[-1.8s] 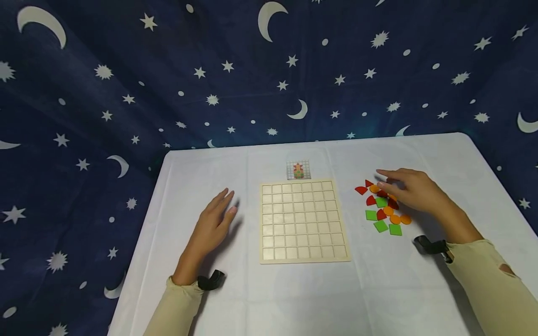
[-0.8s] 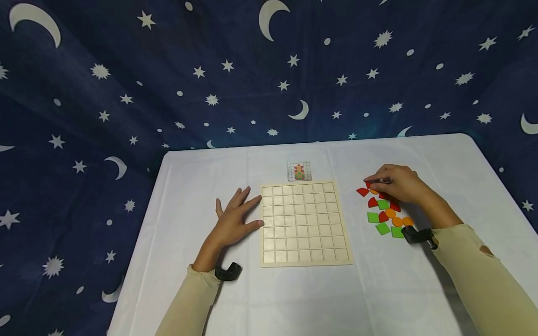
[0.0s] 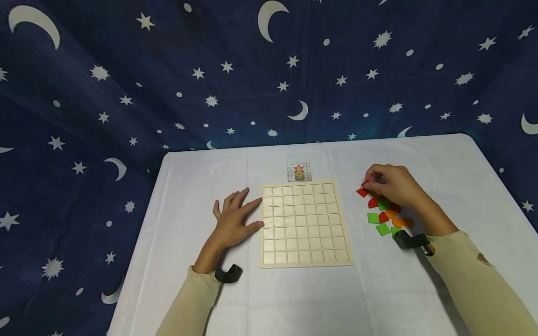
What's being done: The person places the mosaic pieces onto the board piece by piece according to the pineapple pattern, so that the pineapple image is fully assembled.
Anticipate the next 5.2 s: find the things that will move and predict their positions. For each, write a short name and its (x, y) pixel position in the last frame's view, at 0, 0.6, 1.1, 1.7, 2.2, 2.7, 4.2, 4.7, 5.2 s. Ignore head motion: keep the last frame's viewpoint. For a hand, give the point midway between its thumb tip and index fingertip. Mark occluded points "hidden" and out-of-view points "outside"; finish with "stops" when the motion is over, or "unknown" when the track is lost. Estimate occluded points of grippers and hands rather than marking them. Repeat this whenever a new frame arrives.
red triangle mosaic piece: (366, 184) (329, 189) (307, 193) (299, 198) stops
right hand: (368, 185) (332, 189) (310, 192) (302, 198) (301, 200) (301, 202) (360, 178) (388, 187) (399, 198)

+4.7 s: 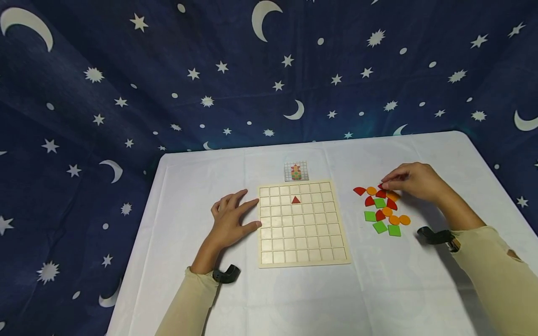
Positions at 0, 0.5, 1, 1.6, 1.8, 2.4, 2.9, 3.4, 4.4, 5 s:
orange square mosaic piece: (393, 196) (393, 196) (392, 195) (391, 190) (379, 189) (344, 191) (315, 197) (299, 207) stops
right hand: (385, 185) (396, 195) (395, 196) (392, 190) (381, 189) (344, 190) (317, 196) (301, 206) stops

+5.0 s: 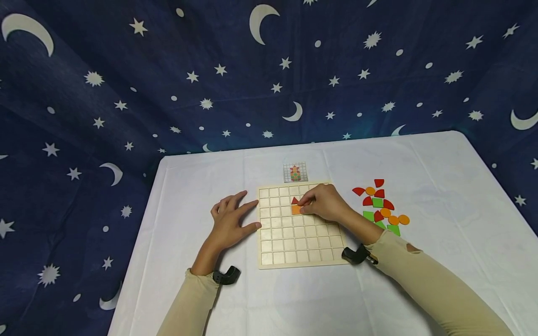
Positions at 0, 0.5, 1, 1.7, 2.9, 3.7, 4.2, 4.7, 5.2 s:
red quarter-circle mosaic piece: (358, 191) (358, 191) (358, 191) (358, 190) (341, 193) (314, 204) (307, 208) stops
right hand: (301, 209) (316, 200) (350, 186) (360, 191) (338, 196) (316, 203) (311, 208) stops

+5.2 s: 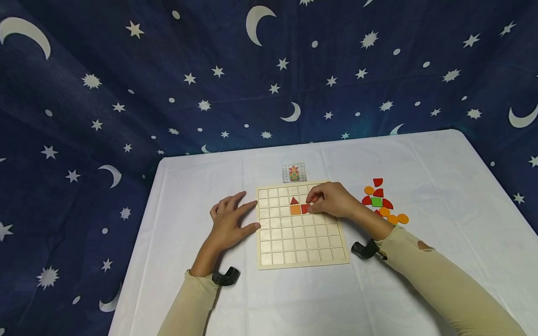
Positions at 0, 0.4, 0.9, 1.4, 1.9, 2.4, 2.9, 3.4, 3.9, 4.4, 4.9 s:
red quarter-circle mosaic piece: (377, 182) (377, 182) (377, 182) (377, 182) (377, 182) (379, 180) (366, 173) (314, 193) (291, 209) (285, 210) (285, 211)
right hand: (310, 208) (310, 208) (318, 191) (360, 173) (378, 179) (379, 182) (363, 178) (314, 195) (292, 208) (286, 211) (285, 210)

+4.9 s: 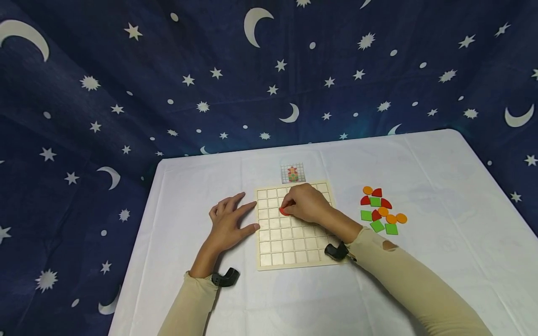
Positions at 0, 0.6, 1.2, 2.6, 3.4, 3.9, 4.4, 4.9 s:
right hand: (284, 211) (286, 211) (287, 210) (366, 197) (383, 200) (379, 192) (372, 190) (366, 191)

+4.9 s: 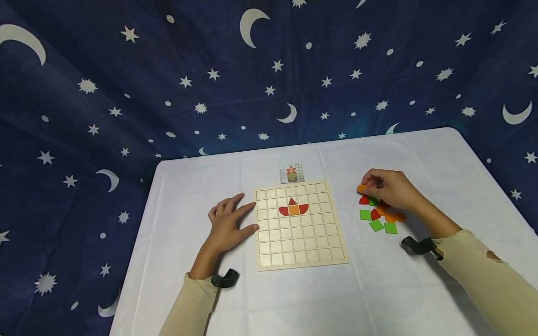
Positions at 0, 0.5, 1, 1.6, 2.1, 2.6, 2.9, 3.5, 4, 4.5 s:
orange circle mosaic piece: (361, 189) (326, 202) (300, 215) (295, 221) stops
red quarter-circle mosaic piece: (364, 201) (364, 201) (364, 201) (364, 201) (364, 201) (364, 201) (364, 200) (364, 200) (364, 199) (347, 197)
right hand: (365, 190) (327, 203) (303, 216) (296, 221) (297, 224) (306, 215) (337, 199) (366, 201) (364, 203) (345, 203)

